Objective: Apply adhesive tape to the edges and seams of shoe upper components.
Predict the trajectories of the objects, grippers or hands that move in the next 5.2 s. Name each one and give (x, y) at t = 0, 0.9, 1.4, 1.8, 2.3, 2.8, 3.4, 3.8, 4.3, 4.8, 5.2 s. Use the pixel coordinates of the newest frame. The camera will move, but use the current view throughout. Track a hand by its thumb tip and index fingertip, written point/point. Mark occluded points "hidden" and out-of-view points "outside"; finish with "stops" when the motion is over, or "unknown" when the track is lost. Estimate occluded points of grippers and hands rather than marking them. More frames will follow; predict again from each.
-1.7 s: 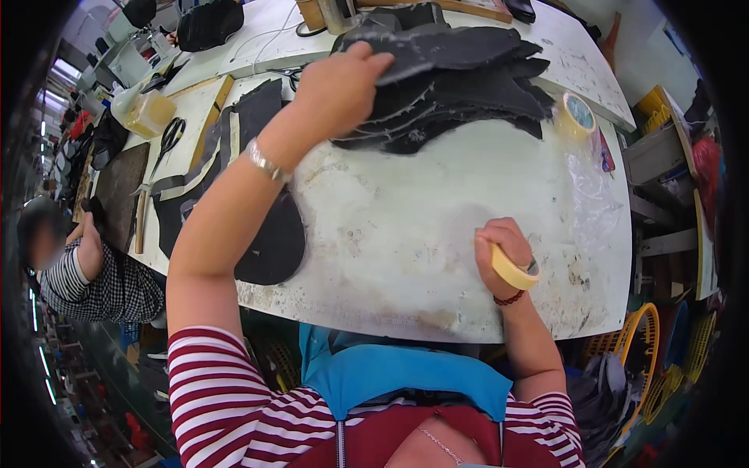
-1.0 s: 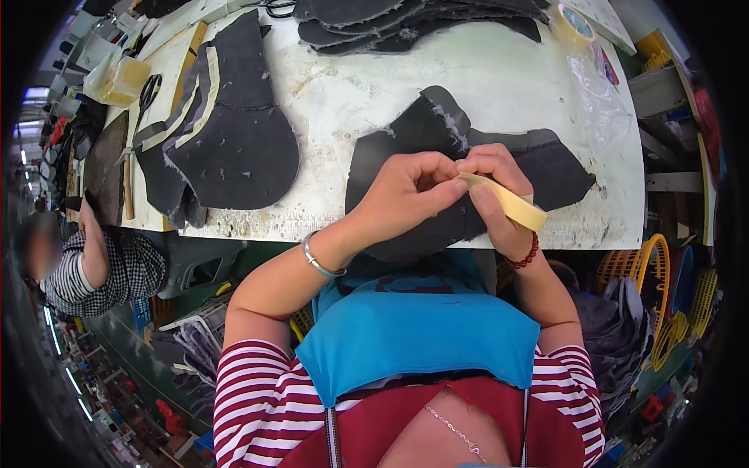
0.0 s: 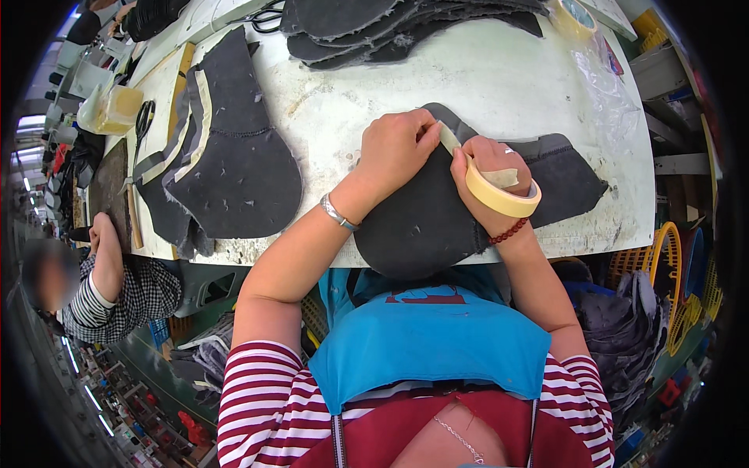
yellow masking tape roll: (503, 191) (509, 186) (539, 179) (518, 167) (522, 185) (561, 170) (554, 186) (589, 198) (577, 185) (568, 210) (561, 216)
dark gray shoe upper piece: (456, 193) (461, 201) (468, 203) (462, 193) (450, 190) (447, 195) (423, 180) (424, 178) (426, 177) (421, 200) (396, 210)
left hand: (438, 129)/(428, 132) (435, 186)/(453, 153) (436, 189)/(453, 156) (440, 178)/(465, 153) (445, 199)/(461, 167) (451, 201)/(478, 161) (483, 205)/(501, 170) (479, 209)/(499, 174) (498, 193)/(512, 167) (525, 181)/(508, 175) (403, 108)/(399, 114)
right hand: (459, 152)/(470, 161) (467, 161)/(474, 134) (494, 161)/(505, 157) (484, 157)/(481, 134) (477, 169)/(481, 153) (514, 160)/(525, 158) (512, 169)/(518, 140) (545, 173)/(555, 168) (541, 171)/(547, 169) (532, 184)/(536, 182) (517, 178)/(526, 182)

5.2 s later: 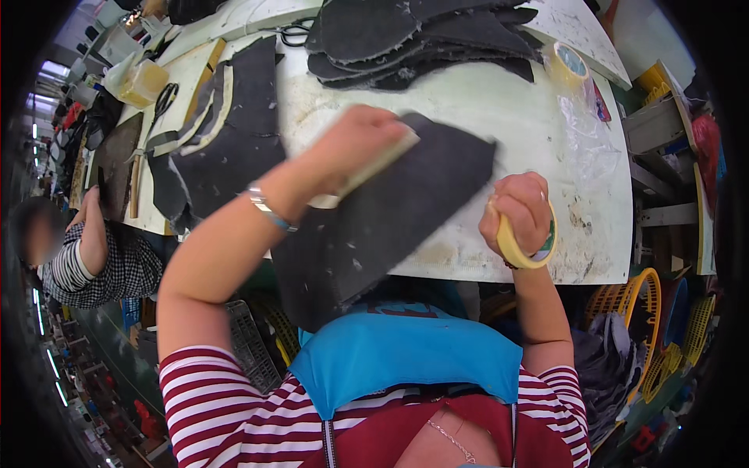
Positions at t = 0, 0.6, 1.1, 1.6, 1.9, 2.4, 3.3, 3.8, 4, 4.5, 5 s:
yellow masking tape roll: (527, 238) (511, 213) (507, 216) (510, 214) (518, 224) (480, 235) (498, 199) (465, 207) stops
dark gray shoe upper piece: (377, 216) (222, 138) (200, 133) (194, 134) stops
dark gray shoe upper piece: (404, 21) (404, 21) (404, 21) (405, 5) (423, 81) (417, 191) (417, 191) (416, 201) (416, 201) (413, 200) (413, 218)
stack of taped shoe uppers: (220, 140) (220, 140) (212, 153) (216, 166) stops
left hand: (398, 131)/(394, 137) (295, 136)/(293, 93) (235, 121)/(245, 106) (366, 44)/(383, 24) (384, 178)/(411, 154) (439, 224)/(442, 219) (409, 174)/(405, 189) (400, 159)/(394, 164) (402, 160)/(396, 163) (406, 154)/(385, 143) (387, 176)/(378, 174)
right hand: (489, 202)/(495, 203) (475, 188)/(478, 184) (468, 195)/(472, 192) (471, 192)/(475, 189) (481, 196)/(486, 193) (443, 225)/(446, 205) (449, 183)/(454, 171) (425, 177)/(434, 182) (424, 179)/(434, 181) (423, 176)/(432, 176) (414, 180)/(429, 176)

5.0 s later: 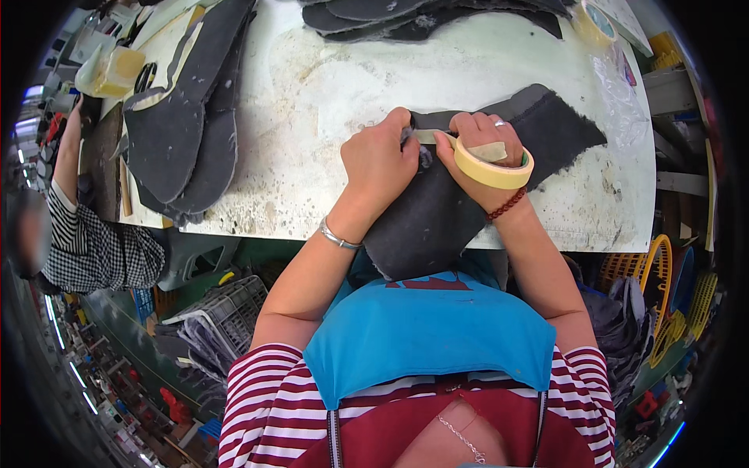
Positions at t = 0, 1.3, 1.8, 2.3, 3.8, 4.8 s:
yellow masking tape roll: (494, 165) (493, 163) (544, 124) (532, 119) (552, 152) (587, 163)
dark gray shoe upper piece: (454, 187) (451, 194) (457, 175) (448, 177) (418, 168) (419, 165)
left hand: (410, 134)/(400, 132) (418, 178)/(431, 148) (422, 179)/(433, 144) (414, 158)/(437, 127) (462, 168)/(478, 143) (486, 192)/(504, 157)
right hand: (441, 138)/(458, 134) (447, 144)/(446, 117) (487, 117)/(499, 114) (481, 119)/(494, 117) (510, 141)/(517, 137) (540, 147)/(548, 147)

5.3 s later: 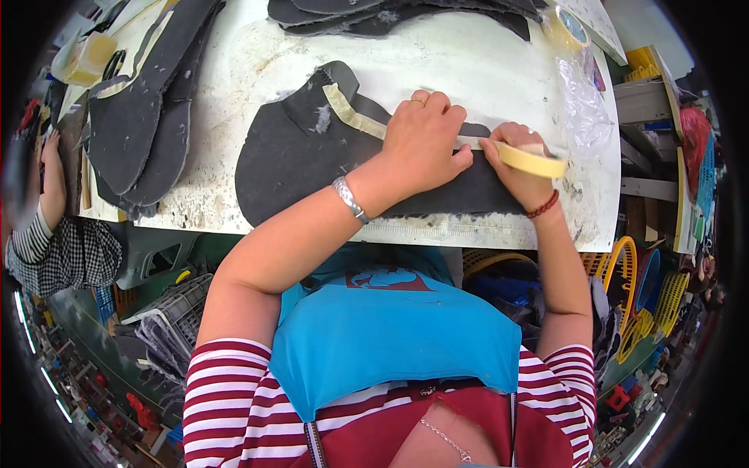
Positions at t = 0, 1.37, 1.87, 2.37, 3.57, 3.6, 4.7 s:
yellow masking tape roll: (532, 160) (492, 161) (488, 150) (514, 150) (426, 147) (419, 146) (406, 148)
dark gray shoe upper piece: (363, 158) (203, 150) (161, 74) (133, 126) stops
dark gray shoe upper piece: hidden outside outside outside (364, 172) (364, 172) (371, 172)
left hand: (460, 150)/(457, 121) (136, 82)/(155, 79) outside outside (320, 117)/(321, 120) (320, 116)/(320, 118) (331, 157)/(338, 125)
right hand: (484, 142)/(498, 147) (419, 125)/(425, 126) (434, 117)/(436, 112) (468, 108)/(469, 104) (361, 130)/(365, 95) (359, 129)/(361, 94) (353, 133)/(352, 109)

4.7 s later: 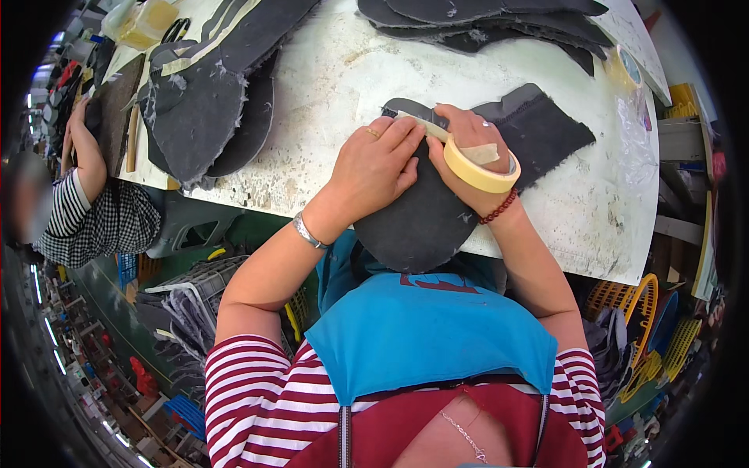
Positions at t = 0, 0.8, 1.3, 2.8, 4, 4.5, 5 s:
yellow masking tape roll: (482, 164) (523, 138) (517, 134) (542, 150) (579, 154) (570, 188) (551, 206)
dark gray shoe upper piece: (451, 181) (453, 181) (450, 182) (426, 156) (434, 159) (423, 165) (422, 231)
left hand: (409, 161)/(421, 131) (416, 169)/(424, 136) (415, 168)/(434, 136) (479, 161)/(484, 145) (485, 187)/(504, 153) (519, 164)/(509, 143) (481, 165)/(472, 173)
right hand: (434, 141)/(437, 118) (464, 126)/(473, 110) (467, 130)/(478, 126) (504, 138)/(509, 128) (536, 141)/(546, 143) (532, 163)/(536, 164) (498, 168)/(502, 167)

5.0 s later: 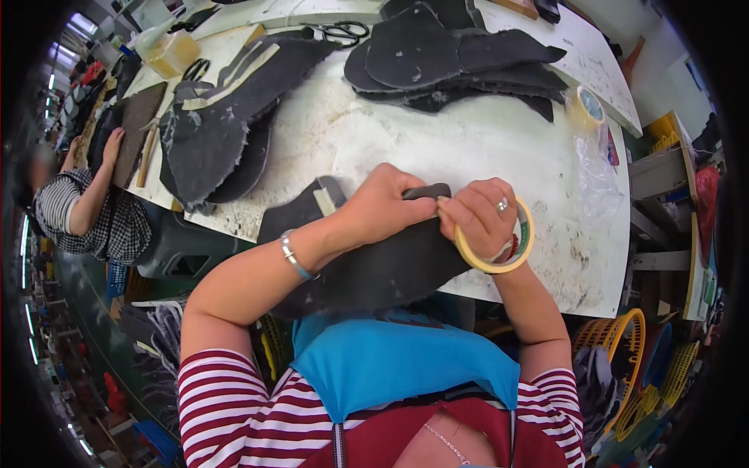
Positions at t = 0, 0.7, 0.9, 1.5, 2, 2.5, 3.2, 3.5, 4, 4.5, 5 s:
yellow masking tape roll: (494, 236) (516, 216) (517, 212) (543, 236) (494, 243) (508, 211) (470, 208) (468, 206) (466, 215) (472, 202) (505, 198)
dark gray shoe upper piece: (369, 252) (237, 96) stops
dark gray shoe upper piece: (445, 49) (445, 49) (456, 46) (461, 131) (452, 208) (452, 208) (436, 213) (435, 214) (440, 223) (432, 229) (434, 223)
left hand: (431, 206)/(426, 214) (301, 20)/(285, 5) (426, 89)/(430, 59) (431, 203)/(435, 199) (454, 218)/(453, 231) (431, 183)/(430, 185) (414, 168)/(406, 171) (410, 171)/(413, 163) (407, 211)/(425, 183) (414, 223)/(420, 187) (412, 223)/(419, 187)
right hand: (445, 207)/(446, 204) (478, 194)/(478, 186) (480, 192)/(481, 184) (508, 198)/(512, 188) (465, 238)/(455, 208) (466, 188)/(466, 186) (433, 178)/(440, 178) (434, 180)/(439, 177) (434, 194)/(436, 173) (432, 193)/(437, 170) (461, 188)/(469, 186)

